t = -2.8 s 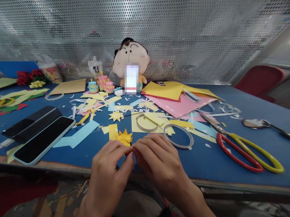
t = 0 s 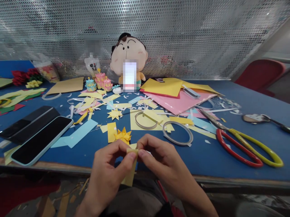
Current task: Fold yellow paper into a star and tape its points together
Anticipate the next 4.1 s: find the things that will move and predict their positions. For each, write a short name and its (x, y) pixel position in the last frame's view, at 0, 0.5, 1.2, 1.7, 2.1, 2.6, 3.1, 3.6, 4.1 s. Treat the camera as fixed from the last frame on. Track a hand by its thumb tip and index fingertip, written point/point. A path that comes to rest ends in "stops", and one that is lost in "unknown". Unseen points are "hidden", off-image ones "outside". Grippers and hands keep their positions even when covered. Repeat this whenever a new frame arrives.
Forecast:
pale yellow paper strip: (130, 170) (118, 171) (128, 166) (128, 182) (128, 185) (119, 170) (101, 159) (92, 156) (90, 151)
pale yellow paper strip: (133, 146) (133, 146) (133, 146) (133, 146) (133, 146) (133, 146) (133, 146) (133, 146) (120, 150)
left hand: (133, 150)/(134, 162) (124, 151)/(123, 162) (131, 154)/(132, 165) (137, 162)/(131, 172) (138, 160)/(132, 171) (126, 148)/(124, 157) (106, 145)/(100, 152) (95, 145)/(85, 148) (95, 144)/(87, 153)
right hand: (139, 149)/(139, 157) (158, 143)/(163, 152) (134, 153)/(137, 160) (134, 164)/(141, 167) (137, 164)/(143, 165) (154, 149)/(161, 158) (143, 138)/(147, 150) (136, 150)/(129, 139) (136, 149)/(128, 140)

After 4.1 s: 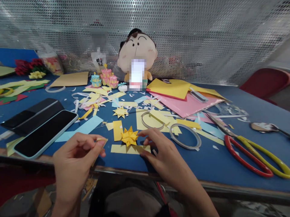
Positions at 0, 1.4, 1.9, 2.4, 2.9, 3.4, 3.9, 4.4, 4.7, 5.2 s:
pale yellow paper strip: (99, 148) (124, 170) (132, 161) (126, 154) (123, 149) (123, 146) (125, 150) stops
pale yellow paper strip: (130, 149) (156, 147) (160, 145) (160, 145) (155, 148) (145, 155) (153, 152) stops
left hand: (103, 140)/(95, 150) (133, 155)/(127, 157) (139, 156)/(134, 158) (136, 155)/(132, 144) (132, 148)/(130, 143) (132, 145)/(135, 146) (136, 146)/(137, 152) (136, 146)/(137, 154) (136, 147)/(137, 155) (140, 148)/(139, 154)
right hand: (144, 149)/(136, 139) (164, 137)/(157, 137) (139, 153)/(139, 162) (145, 148)/(144, 153) (152, 146)/(147, 132) (150, 148)/(141, 154) (147, 146)/(146, 145) stops

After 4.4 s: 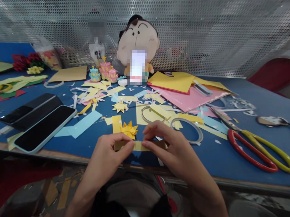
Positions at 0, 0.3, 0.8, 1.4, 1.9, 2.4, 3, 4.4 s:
pale yellow paper strip: (123, 145) (124, 145) (124, 145) (124, 147) (117, 148) (127, 127) (156, 84) (154, 94)
pale yellow paper strip: (152, 145) (152, 145) (153, 145) (152, 147) (151, 149) (161, 133) (183, 81) (179, 94)
left hand: (134, 141)/(135, 148) (134, 141)/(135, 149) (138, 143)/(137, 149) (137, 145)/(137, 152) (122, 147)/(126, 142) (108, 136)/(136, 132) (125, 124)/(136, 116) (133, 118)/(136, 121)
right hand: (144, 140)/(144, 137) (144, 139)/(143, 137) (145, 139)/(143, 138) (141, 145)/(140, 141) (153, 145)/(151, 149) (160, 122)/(143, 132) (165, 85)/(167, 84) (162, 95)/(162, 95)

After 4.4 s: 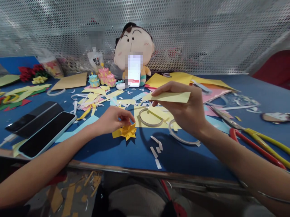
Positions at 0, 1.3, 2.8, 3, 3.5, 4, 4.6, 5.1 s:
pale yellow paper strip: (147, 98) (146, 100) (145, 100) (145, 101) (146, 100) (147, 100) (148, 97) (139, 110)
pale yellow paper strip: (170, 97) (167, 100) (165, 101) (165, 101) (165, 101) (166, 100) (173, 98) (182, 104)
golden yellow origami star: (128, 131) (129, 133) (130, 129) (130, 129) (130, 125) (131, 125) (135, 137) (134, 135)
left hand: (130, 122)/(134, 124) (137, 131)/(136, 133) (133, 132)/(132, 135) (133, 132)/(131, 135) (131, 128)/(131, 133) (131, 126)/(135, 129) (128, 134)/(145, 139) (136, 116)/(137, 107)
right hand: (154, 98)/(154, 99) (152, 102)/(151, 103) (153, 103)/(150, 104) (154, 103)/(151, 103) (154, 102)/(151, 103) (154, 102)/(151, 103) (155, 101)/(154, 100) (159, 101)/(158, 109)

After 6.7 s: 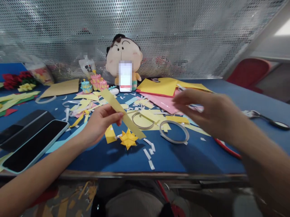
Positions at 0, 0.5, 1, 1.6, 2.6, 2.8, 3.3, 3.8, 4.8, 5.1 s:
pale yellow paper strip: (113, 103) (112, 100) (108, 102) (99, 99) (108, 105) (108, 105) (109, 105) (108, 102) (119, 132) (121, 131)
pale yellow paper strip: (134, 127) (132, 133) (140, 127) (132, 111) (136, 118) (136, 118) (136, 118) (131, 115) (140, 114) (141, 113)
red and yellow scissors: (222, 134) (220, 127) (200, 113) (160, 85) (146, 113) (146, 113) (146, 113) (152, 106) (154, 103) (156, 100)
long white tape backing strip: hidden hidden hidden (134, 85) (127, 106) (127, 106) (127, 107) (129, 101) (127, 100) (130, 96)
left hand: (126, 114)/(124, 114) (124, 110)/(121, 112) (122, 111)/(120, 112) (114, 103)/(113, 107) (125, 112)/(126, 111) (125, 113)/(126, 111) (125, 112)/(126, 111) (123, 109)/(121, 111) (130, 126)/(130, 123) (130, 125)/(127, 126)
right hand: (175, 108)/(173, 109) (216, 132)/(218, 129) unknown

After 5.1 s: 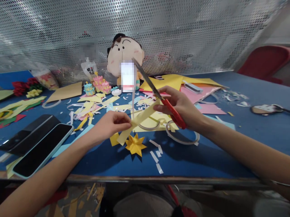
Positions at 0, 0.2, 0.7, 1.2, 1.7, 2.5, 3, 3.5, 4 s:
pale yellow paper strip: (126, 133) (122, 120) (98, 100) (95, 111) (105, 114) (100, 108) (107, 105) (110, 116) (127, 130)
pale yellow paper strip: (146, 113) (130, 100) (128, 110) (127, 112) (134, 118) (136, 121) (135, 123) (150, 129) (152, 129)
red and yellow scissors: (161, 99) (165, 91) (154, 107) (150, 115) (151, 116) (163, 101) (160, 111) (155, 111) (155, 111)
long white tape backing strip: (134, 96) (142, 81) (134, 101) (128, 107) (127, 109) (142, 102) hidden hidden hidden
left hand: (134, 127)/(132, 128) (128, 114)/(123, 114) (123, 106)/(122, 109) (128, 114)/(129, 112) (131, 119)/(133, 115) (131, 114)/(130, 114) (134, 115)/(136, 119) (131, 121)/(134, 106) (130, 136)/(138, 141)
right hand: (150, 110)/(157, 97) (156, 98)/(162, 92) (143, 118)/(151, 107) (142, 125)/(148, 115) (143, 124)/(147, 116) (152, 106)/(158, 101) (154, 111)/(152, 110) (155, 126)/(149, 134) (154, 126)/(154, 133)

